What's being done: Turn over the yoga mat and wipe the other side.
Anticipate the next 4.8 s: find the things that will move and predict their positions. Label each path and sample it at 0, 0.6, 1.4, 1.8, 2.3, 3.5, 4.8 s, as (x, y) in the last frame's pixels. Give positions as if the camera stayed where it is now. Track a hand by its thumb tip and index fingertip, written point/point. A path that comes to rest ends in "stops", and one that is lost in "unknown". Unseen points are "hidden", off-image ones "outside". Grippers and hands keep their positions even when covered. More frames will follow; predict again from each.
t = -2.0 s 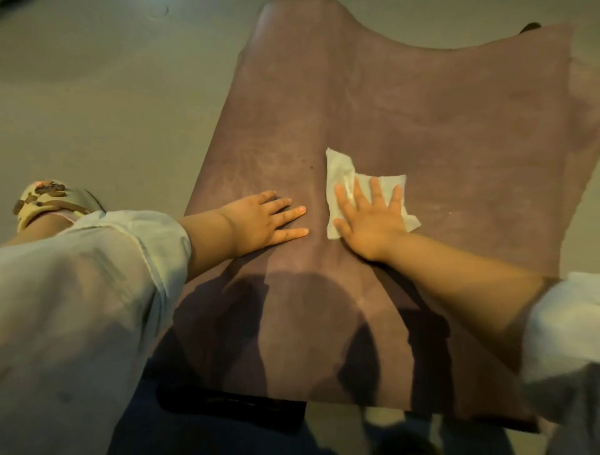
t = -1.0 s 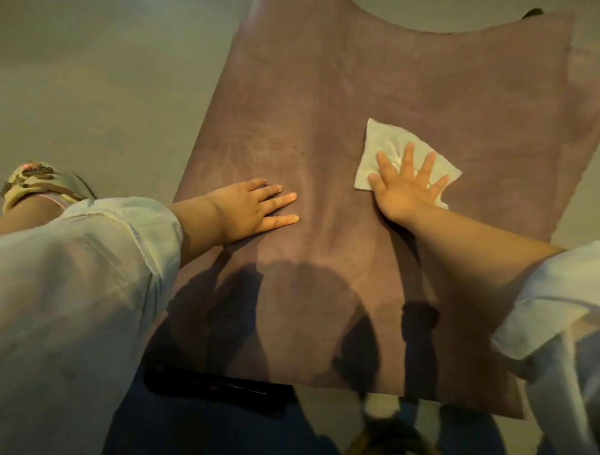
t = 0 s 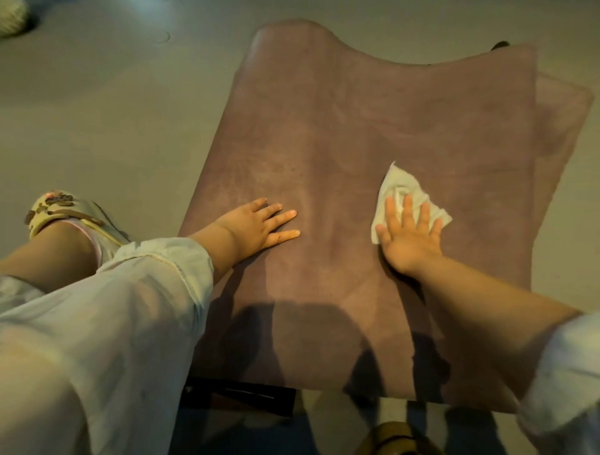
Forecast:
white wet wipe: (406, 203) (375, 304) (395, 322) (371, 227) (383, 296) (420, 214) (414, 173)
left hand: (260, 241)/(301, 228) (291, 252)/(318, 217) (420, 308)/(415, 266) (375, 233)/(374, 209) (369, 325)/(397, 294) (430, 251)/(421, 211) (426, 201)/(415, 168)
right hand: (379, 223)/(389, 196) (369, 347)/(364, 309) (411, 303)/(414, 296) (407, 305)/(413, 262) (423, 303)/(409, 264) (497, 231)/(494, 209) (514, 239)/(518, 222)

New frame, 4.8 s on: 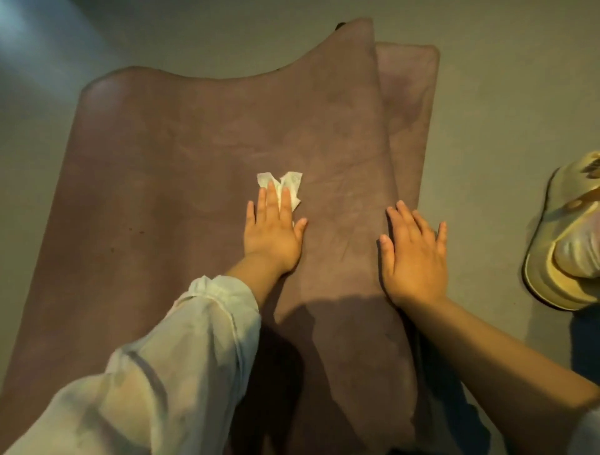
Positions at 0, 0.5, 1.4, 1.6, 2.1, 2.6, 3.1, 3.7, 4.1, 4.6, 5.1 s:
mauve yoga mat: (230, 235) (230, 235) (230, 235) (230, 235) (230, 235) (230, 235) (235, 239) (236, 239) (234, 240) (238, 236) (255, 242)
white wet wipe: (279, 190) (388, 215) (396, 280) (374, 376) (285, 289) (397, 343) (267, 330) (158, 305) (181, 290) (125, 279) (176, 372)
left hand: (301, 215)/(280, 184) (390, 257)/(389, 217) (406, 334)/(401, 275) (348, 441)/(367, 378) (316, 330)/(283, 294) (405, 440)/(387, 353) (278, 423)/(261, 326) (151, 345)/(155, 285) (201, 313)/(206, 264) (133, 308)/(138, 252) (191, 387)/(191, 330)
right hand: (384, 232)/(392, 208) (414, 231)/(413, 213) (414, 243)/(407, 233) (414, 244)/(405, 233) (412, 242)/(406, 234) (403, 253)/(398, 229) (319, 249)/(323, 202) (276, 379)/(282, 287) (256, 356)/(269, 277) (290, 338)/(282, 328) (383, 384)/(363, 320)

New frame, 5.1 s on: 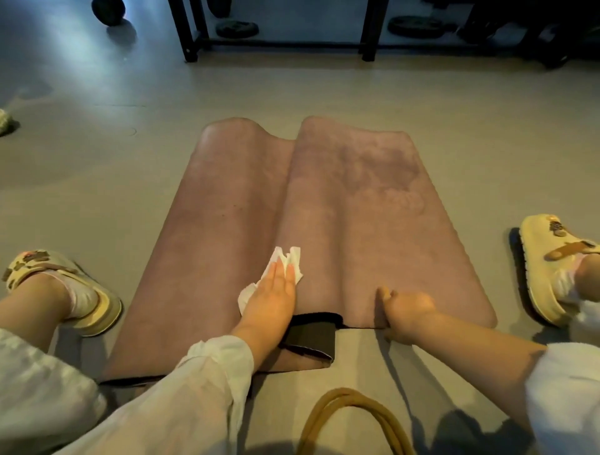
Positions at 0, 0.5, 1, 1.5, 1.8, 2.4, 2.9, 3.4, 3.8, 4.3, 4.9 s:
white wet wipe: (277, 274) (288, 305) (306, 332) (286, 251) (284, 242) (314, 324) (283, 212) (299, 198) (346, 304) (336, 307) (289, 297)
left hand: (281, 286)/(291, 251) (293, 331)/(311, 293) (310, 384)/(315, 332) (310, 274)/(290, 249) (308, 266)/(286, 239) (314, 364)/(316, 324) (305, 228)/(289, 209) (314, 211)/(307, 194) (359, 333)/(364, 308) (285, 278)/(269, 273) (244, 256)/(224, 239)
right hand: (389, 324)/(379, 287) (356, 332)/(328, 290) (344, 345)/(326, 321) (340, 315)/(326, 293) (337, 317)/(324, 292) (340, 299)/(330, 280) (368, 265)/(366, 256) (369, 264)/(366, 255) (371, 259)/(367, 250) (329, 300)/(318, 288) (270, 317)/(266, 278)

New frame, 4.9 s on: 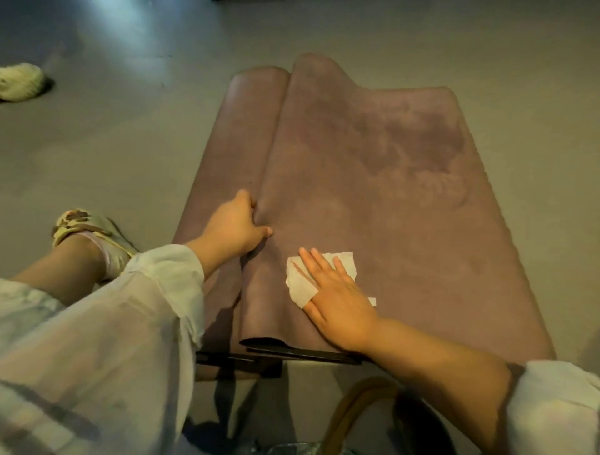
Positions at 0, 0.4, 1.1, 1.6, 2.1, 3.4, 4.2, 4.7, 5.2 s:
mauve yoga mat: (347, 216) (328, 213) (327, 206) stops
white wet wipe: (321, 278) (289, 294) (273, 225) (239, 307) (319, 183) (329, 168) (276, 297) (383, 297) (393, 312)
left hand: (272, 228)/(251, 207) (244, 249)/(266, 200) (248, 240)/(256, 206) (245, 251)/(257, 203) (243, 258)/(258, 204) (245, 256)/(260, 205) (244, 258)/(257, 203) (310, 281)/(334, 246) (360, 292)/(369, 261)
right hand: (300, 298)/(296, 254) (280, 317)/(269, 290) (253, 236)/(253, 211) (228, 356)/(203, 322) (293, 198)/(302, 176) (316, 179)/(320, 156) (271, 330)/(254, 296) (362, 307)/(372, 276) (376, 337)/(382, 314)

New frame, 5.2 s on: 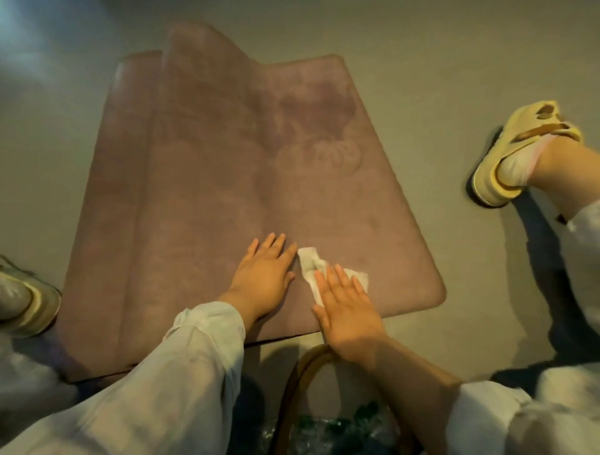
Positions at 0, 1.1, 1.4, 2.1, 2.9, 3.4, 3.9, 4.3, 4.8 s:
white wet wipe: (328, 277) (330, 242) (281, 257) (280, 259) (308, 266) (255, 127) (303, 208) (296, 224) (277, 216)
left hand: (292, 265)/(296, 234) (270, 262)/(279, 233) (281, 262)/(277, 213) (295, 283)/(287, 258) (304, 292)/(308, 264) (267, 145)/(262, 125) (321, 237)/(310, 207) (315, 244)/(311, 216) (256, 226)/(247, 208)
right hand: (314, 304)/(320, 281) (308, 257)/(319, 228) (272, 244)/(261, 234) (336, 248)/(334, 229) (352, 212)/(356, 192) (354, 212)/(356, 201) (353, 210)/(355, 197) (360, 208)/(360, 195) (265, 246)/(265, 219)

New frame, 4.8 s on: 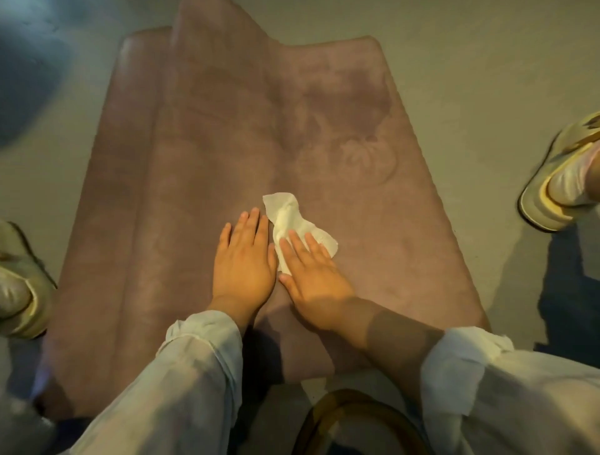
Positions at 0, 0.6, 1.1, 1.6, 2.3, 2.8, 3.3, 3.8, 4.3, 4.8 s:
white wet wipe: (295, 232) (425, 192) (292, 197) (302, 176) (357, 170) (362, 135) (308, 149) (269, 157) (222, 255) (226, 126)
left hand: (270, 243)/(261, 218) (256, 217)/(258, 213) (253, 216)/(252, 206) (253, 217)/(253, 205) (252, 214)/(253, 202) (253, 218)/(253, 203) (255, 217)/(255, 203) (252, 219)/(254, 206) (193, 231)/(192, 222) (167, 242)/(174, 221)
right hand: (280, 267)/(281, 233) (403, 198)/(407, 204) (267, 220)/(267, 192) (283, 188)/(289, 161) (336, 184)/(345, 157) (337, 140)/(348, 121) (287, 159)/(294, 139) (254, 172)/(249, 149) (192, 289)/(200, 262) (199, 138)/(207, 113)

